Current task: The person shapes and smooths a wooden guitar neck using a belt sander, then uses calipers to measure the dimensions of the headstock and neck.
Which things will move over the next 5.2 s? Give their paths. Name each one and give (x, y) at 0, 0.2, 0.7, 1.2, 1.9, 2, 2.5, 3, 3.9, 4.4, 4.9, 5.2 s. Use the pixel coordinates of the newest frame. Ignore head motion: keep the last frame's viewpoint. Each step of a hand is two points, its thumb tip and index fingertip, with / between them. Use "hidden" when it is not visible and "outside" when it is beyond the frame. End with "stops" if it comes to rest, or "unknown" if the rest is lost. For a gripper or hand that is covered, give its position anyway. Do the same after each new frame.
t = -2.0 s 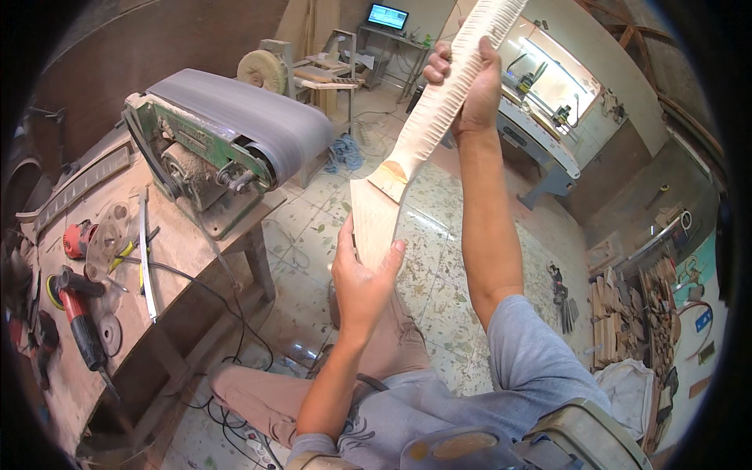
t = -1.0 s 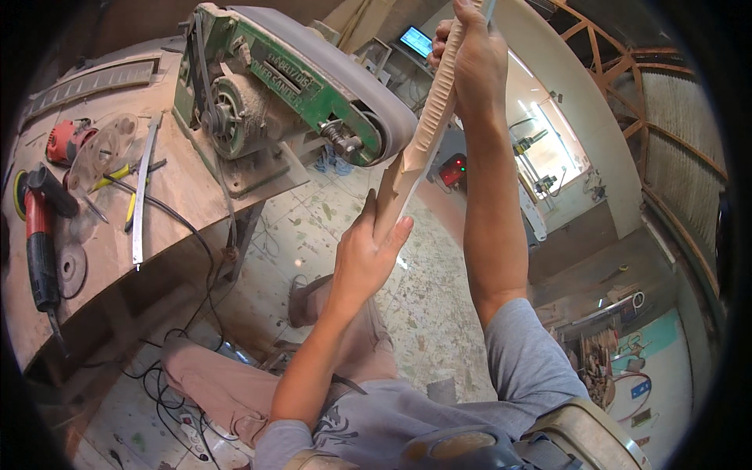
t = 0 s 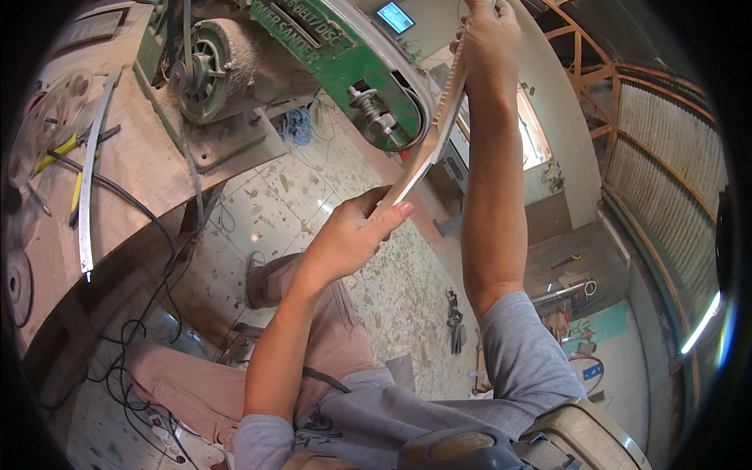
wooden guitar neck: (448, 101) (449, 98) (450, 97) (455, 94) (453, 87) (455, 86) (449, 96) (432, 193) (95, 455) hidden (117, 459) (184, 448)
long steel calipers: (88, 164) (88, 164) (88, 164) (88, 164) (88, 164) (88, 164) (88, 164) (88, 164) (88, 164) (118, 113) (139, 118) (230, 242)
left hand: (410, 204)/(398, 213) (410, 215)/(391, 203) (408, 210)/(389, 197) (390, 193)/(387, 223) (419, 224)/(389, 206) (424, 226)/(388, 203) (404, 205)/(400, 205) (335, 273)/(322, 243) unknown
right hand: outside outside outside outside outside outside outside (484, 138)/(475, 120) (171, 265)/(163, 269) (100, 148)/(120, 134) (167, 237)/(173, 223) (250, 264)/(239, 271)

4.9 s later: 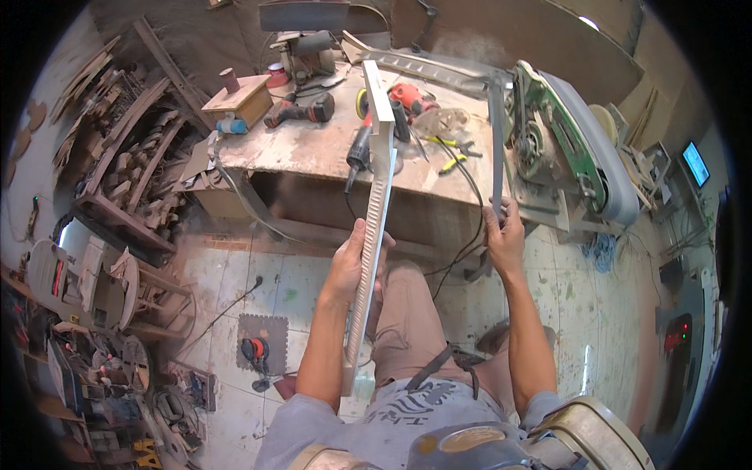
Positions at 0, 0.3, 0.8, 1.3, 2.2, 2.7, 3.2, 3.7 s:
wooden guitar neck: (374, 229) (397, 272) (434, 308) (434, 314) (349, 325) (351, 321) (397, 267) (428, 250)
long steel calipers: (497, 153) (511, 230) (500, 283) (487, 286) (444, 314) (453, 312) (497, 246) (488, 192)
left hand: (354, 220)/(390, 243) (381, 257)/(407, 285) (422, 294)/(432, 323) (422, 303)/(428, 329) (365, 292)/(379, 308) (365, 291)/(382, 307) (394, 289)/(392, 289) (442, 282)/(407, 274)
right hand: (486, 207)/(490, 210) (512, 243)/(504, 252) (483, 278)/(480, 271) (486, 290)/(476, 284) (414, 328)/(417, 304) (420, 325)/(425, 305) (491, 197)/(494, 187) (522, 162)/(457, 157)

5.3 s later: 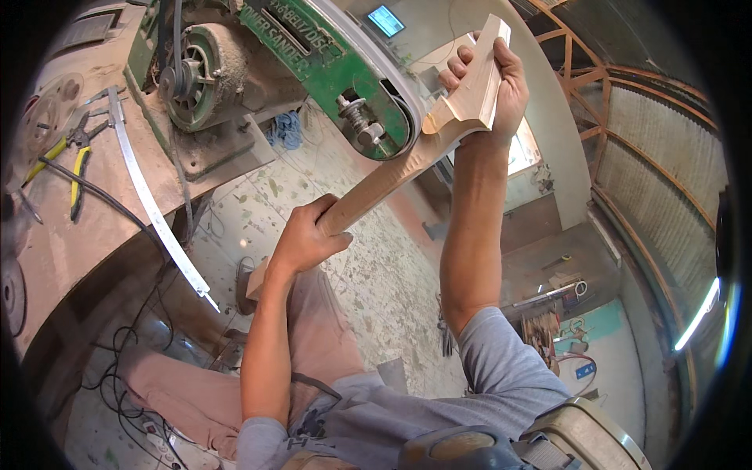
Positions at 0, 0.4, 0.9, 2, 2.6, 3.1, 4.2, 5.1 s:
left hand: (348, 240)/(340, 214) (348, 237)/(345, 214) (346, 248)/(336, 224) (355, 237)/(349, 212) (350, 248)/(339, 220) (352, 233)/(359, 214) (351, 240)/(349, 214) (351, 242)/(342, 212)
right hand: (505, 45)/(482, 41) (508, 47)/(483, 44) (511, 45)/(475, 24) (505, 43)/(473, 36) (511, 43)/(472, 17) (507, 42)/(489, 44) (496, 39)/(476, 41) (496, 41)/(466, 33)

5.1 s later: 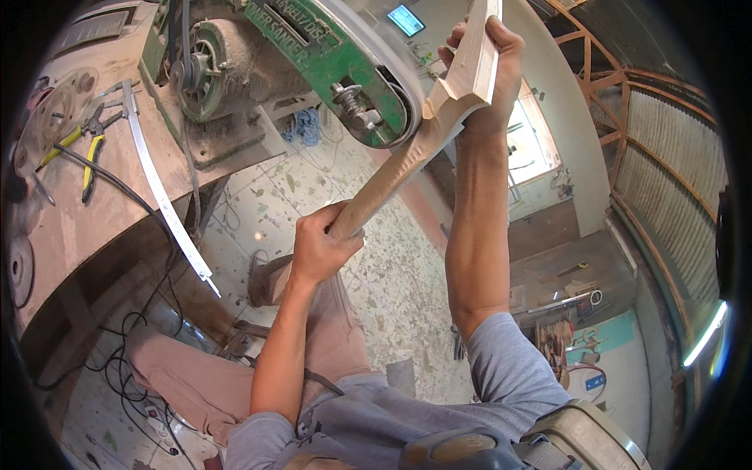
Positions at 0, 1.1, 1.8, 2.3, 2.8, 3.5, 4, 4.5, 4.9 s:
wooden guitar neck: (390, 176) (392, 171) (148, 242) (88, 325) (112, 380) (189, 382) (197, 375) (200, 371) (192, 385)
long steel calipers: (152, 180) (152, 180) (152, 180) (148, 148) (182, 155) (199, 272) (233, 289) (227, 281) (246, 301)
left hand: (358, 234)/(351, 204) (364, 237)/(373, 214) (294, 311)/(208, 304) (148, 371)/(101, 391) (178, 426)/(139, 411) (256, 442)/(203, 403) (249, 426)/(209, 401) (254, 429)/(205, 398) (224, 419)/(189, 391)
right hand: (502, 30)/(472, 23) (495, 24)/(481, 33) (382, 179)/(304, 186) (165, 194)/(176, 189) (233, 247)/(234, 248) (207, 293)/(185, 272) (255, 308)/(214, 296) (241, 307)/(220, 296) (245, 350)/(227, 321)

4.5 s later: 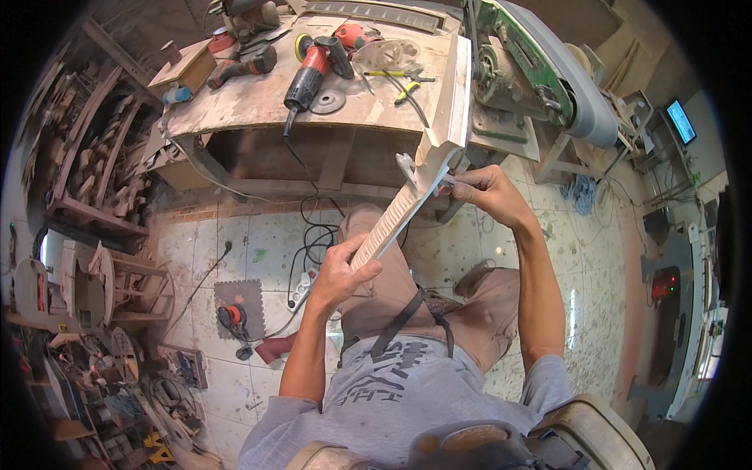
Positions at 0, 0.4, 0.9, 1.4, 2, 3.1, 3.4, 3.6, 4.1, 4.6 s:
wooden guitar neck: (395, 215) (376, 235) (314, 275) (312, 272) (297, 277) (349, 159) (416, 142) (528, 154) (618, 209) (582, 174)
long steel calipers: (454, 184) (456, 203) (407, 245) (408, 244) (400, 241) (445, 141) (440, 131) stops
left hand: (382, 266)/(376, 242) (368, 271)/(370, 238) (351, 274)/(343, 251) (360, 270)/(349, 240) (348, 273)/(334, 241) (378, 200)/(335, 199) (431, 202)/(382, 189) (506, 227)/(469, 184) (582, 255)/(583, 219) (556, 220)/(562, 198)
right hand: (451, 191)/(444, 191) (432, 213)/(437, 203) (378, 263)/(407, 249) (378, 261)/(406, 247) (365, 258)/(393, 244) (433, 82)/(440, 83) (491, 49)/(472, 45) (634, 82)/(616, 61) unknown

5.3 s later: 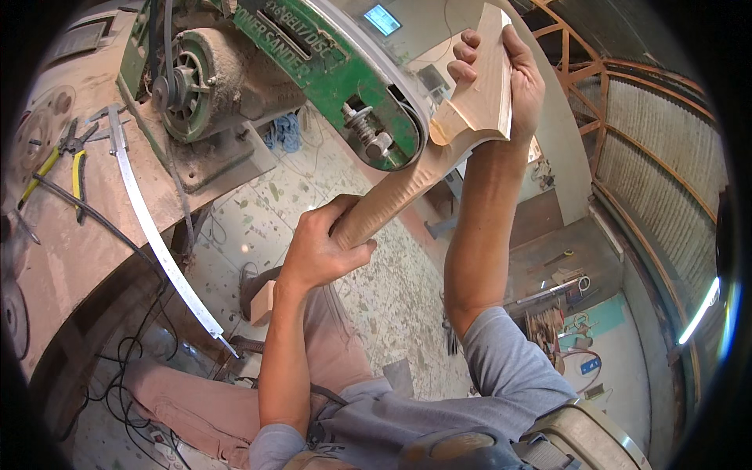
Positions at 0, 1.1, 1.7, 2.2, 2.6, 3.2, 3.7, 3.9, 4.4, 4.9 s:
left hand: (370, 246)/(363, 205) (365, 250)/(356, 204) (369, 238)/(364, 200) (379, 244)/(383, 217) (377, 241)/(363, 201) (374, 245)/(378, 217) (377, 247)/(370, 216) (378, 246)/(362, 207) (369, 245)/(355, 205) (372, 241)/(361, 202)
right hand: (517, 38)/(486, 32) (520, 34)/(488, 14) (511, 35)/(483, 33) (503, 34)/(482, 43) (503, 36)/(477, 30) (504, 37)/(488, 52) (500, 35)/(479, 39) (500, 32)/(466, 25) (514, 32)/(467, 12) (507, 33)/(467, 31)

